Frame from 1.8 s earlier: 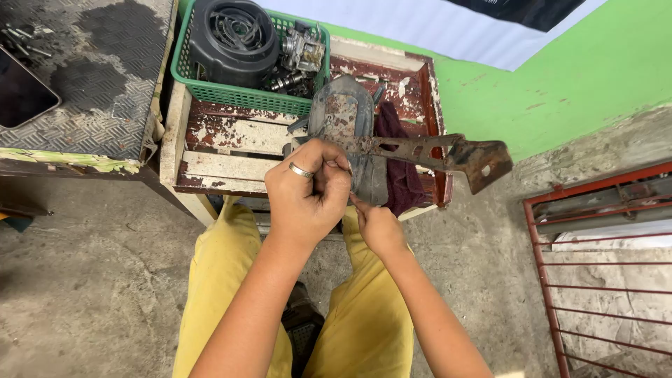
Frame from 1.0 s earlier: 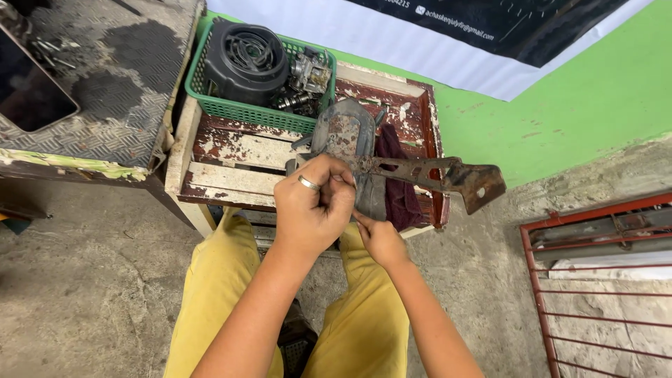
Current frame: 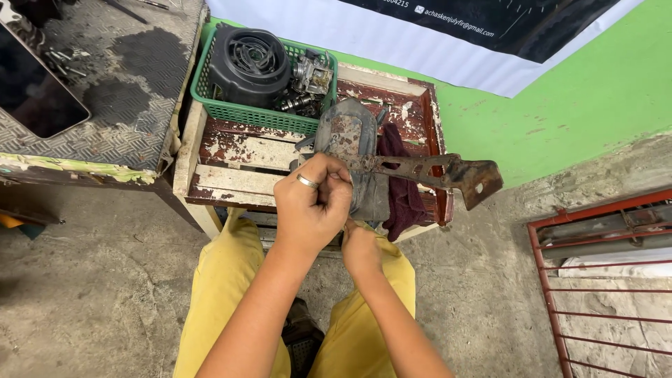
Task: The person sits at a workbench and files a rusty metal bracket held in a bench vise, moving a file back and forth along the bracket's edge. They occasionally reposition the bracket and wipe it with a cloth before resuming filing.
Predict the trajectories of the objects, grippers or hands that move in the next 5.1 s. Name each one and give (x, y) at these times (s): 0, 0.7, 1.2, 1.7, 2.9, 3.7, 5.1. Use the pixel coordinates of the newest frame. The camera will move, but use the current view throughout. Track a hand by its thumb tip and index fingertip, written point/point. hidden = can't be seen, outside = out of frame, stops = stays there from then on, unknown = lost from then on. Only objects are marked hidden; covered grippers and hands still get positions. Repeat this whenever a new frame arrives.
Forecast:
thin dark metal file: hidden hidden hidden hidden (364, 213) (352, 205) (368, 197)
right hand: (348, 227)/(346, 222) (342, 229)/(339, 242) (341, 224)/(340, 235) (338, 225)/(337, 234) (376, 242)/(370, 226) (361, 237)/(353, 213) (384, 208)/(376, 203)

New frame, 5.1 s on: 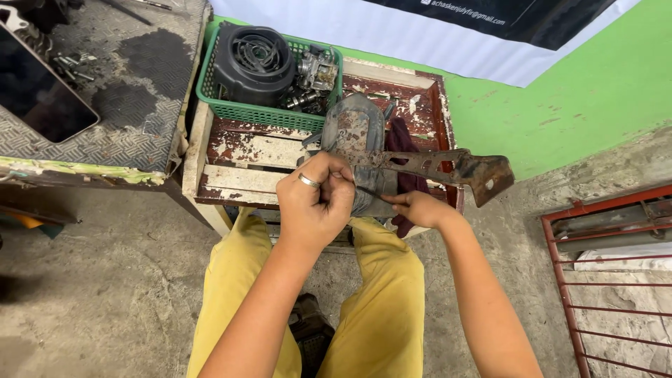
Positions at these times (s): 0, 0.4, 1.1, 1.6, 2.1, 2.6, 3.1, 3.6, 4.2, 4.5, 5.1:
thin dark metal file: (376, 195) (380, 198) (372, 195) (369, 193) (367, 207) (372, 210) (362, 206) (360, 211) (361, 205) stops
right hand: (392, 207)/(384, 201) (396, 208)/(387, 203) (386, 210)/(378, 202) (383, 205)/(375, 198) (374, 223)/(369, 208) (376, 235)/(374, 214) (362, 225)/(362, 210) (357, 231)/(360, 221) (362, 237)/(364, 216) stops

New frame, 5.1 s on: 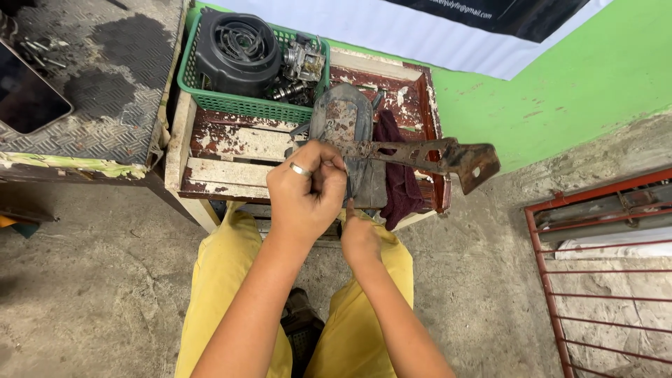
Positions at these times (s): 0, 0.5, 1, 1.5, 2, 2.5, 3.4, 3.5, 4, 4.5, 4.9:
thin dark metal file: (349, 196) (350, 194) (348, 195) (346, 195) (349, 179) (351, 183) (359, 191) (354, 183) (351, 179) (352, 174) (350, 181)
right hand: (351, 229)/(353, 206) (352, 226)/(355, 203) (352, 234)/(354, 230) (350, 219)/(350, 203) (352, 214)/(354, 188) (354, 221)/(355, 194) (361, 216)/(361, 212) (360, 216)/(360, 209) (357, 214)/(359, 204) (361, 212)/(358, 190) (354, 220)/(354, 191)

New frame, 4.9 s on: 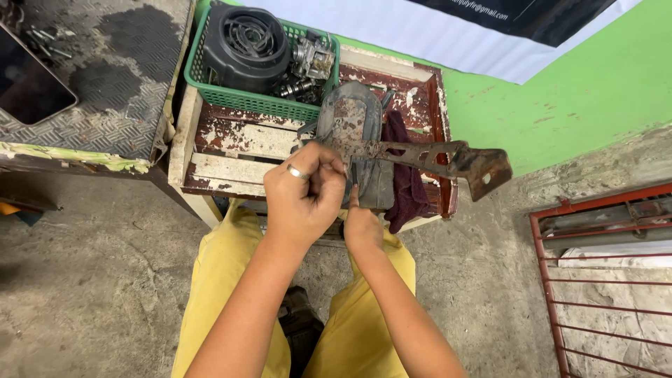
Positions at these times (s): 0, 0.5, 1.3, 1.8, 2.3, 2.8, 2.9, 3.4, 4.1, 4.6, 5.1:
thin dark metal file: (354, 181) (352, 175) (363, 190) (355, 194) (357, 202) (359, 202) (357, 211) (370, 195) (362, 229) (362, 223) (360, 224)
rusty metal bracket with gray fender: (368, 149) (369, 150) (375, 146) (362, 149) (368, 148) (365, 145) (360, 146) (361, 159) (378, 164) (378, 160) (376, 155)
left hand: (329, 165)/(341, 176) (332, 163)/(345, 174) (334, 169)/(348, 180) (337, 167)/(350, 179) (339, 171)/(352, 183) (337, 167)/(349, 179) (337, 165)/(350, 177) (337, 153)/(346, 162) (344, 163)/(353, 172) (346, 169)/(356, 178) (340, 165)/(350, 175)
right hand: (357, 221)/(357, 192) (356, 216)/(356, 184) (359, 206)/(368, 182) (357, 209)/(358, 191) (345, 210)/(354, 196) (351, 211)/(364, 189) (346, 212)/(358, 198) (365, 208)/(372, 188) (361, 237)/(367, 217) (358, 236)/(364, 218) (362, 232)/(368, 218)

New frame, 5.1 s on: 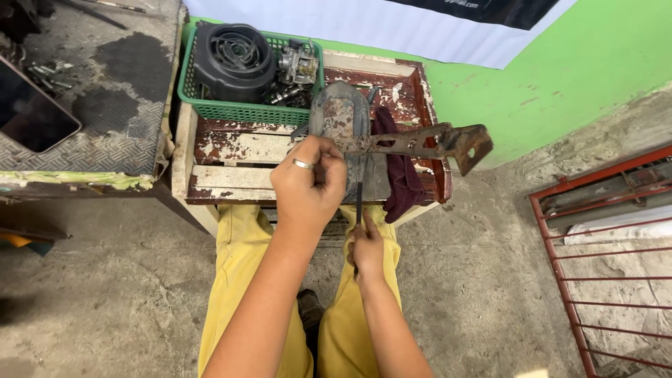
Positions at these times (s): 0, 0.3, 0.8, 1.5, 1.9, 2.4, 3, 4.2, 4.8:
thin dark metal file: (358, 219) (362, 223) (366, 213) (373, 219) (372, 219) (372, 215) (360, 203) (366, 205) (366, 205)
rusty metal bracket with gray fender: (360, 144) (362, 145) (366, 154) (366, 158) (366, 158) (366, 158) (386, 139) (367, 132) (367, 135)
left hand: (326, 154)/(336, 162) (328, 153)/(339, 161) (333, 156)/(343, 164) (321, 141)/(327, 119) (279, 155)/(282, 142) (338, 153)/(335, 140) (377, 107)/(381, 135) (365, 168)/(351, 178) (373, 181)/(384, 188)
right hand: (360, 227)/(365, 213) (364, 227)/(366, 215) (368, 216)/(370, 205) (373, 222)/(375, 208) (372, 222)/(374, 206) (373, 218)/(373, 203) (362, 231)/(361, 206) (371, 234)/(367, 215) (371, 226)/(366, 214)

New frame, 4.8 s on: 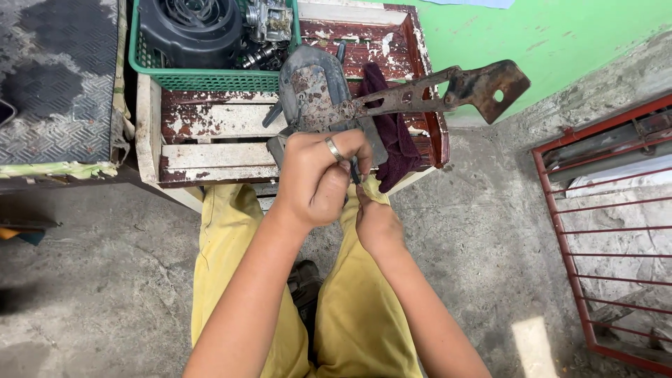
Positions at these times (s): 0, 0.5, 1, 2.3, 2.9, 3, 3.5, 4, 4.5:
thin dark metal file: (357, 181) (355, 183) (343, 183) (346, 178) (344, 175) (342, 175) (342, 173) (341, 173) (330, 191)
rusty metal bracket with gray fender: (344, 109) (332, 110) (320, 114) (333, 117) (328, 120) (326, 120) (323, 115) (315, 118) (315, 121)
left hand: (352, 172)/(367, 178) (334, 156)/(342, 170) (293, 146)/(301, 160) (296, 152)/(303, 167) (286, 148)/(298, 160) (284, 150)/(296, 164) (280, 148)/(290, 161) (274, 144)/(285, 159) (271, 143)/(282, 155)
right hand: (363, 205)/(358, 190) (366, 211)/(359, 188) (356, 216)/(346, 194) (344, 211)/(349, 199) (354, 200)/(346, 185) (355, 204)/(349, 188) (353, 204)/(348, 185) (354, 204)/(348, 181) (336, 227)/(333, 204)

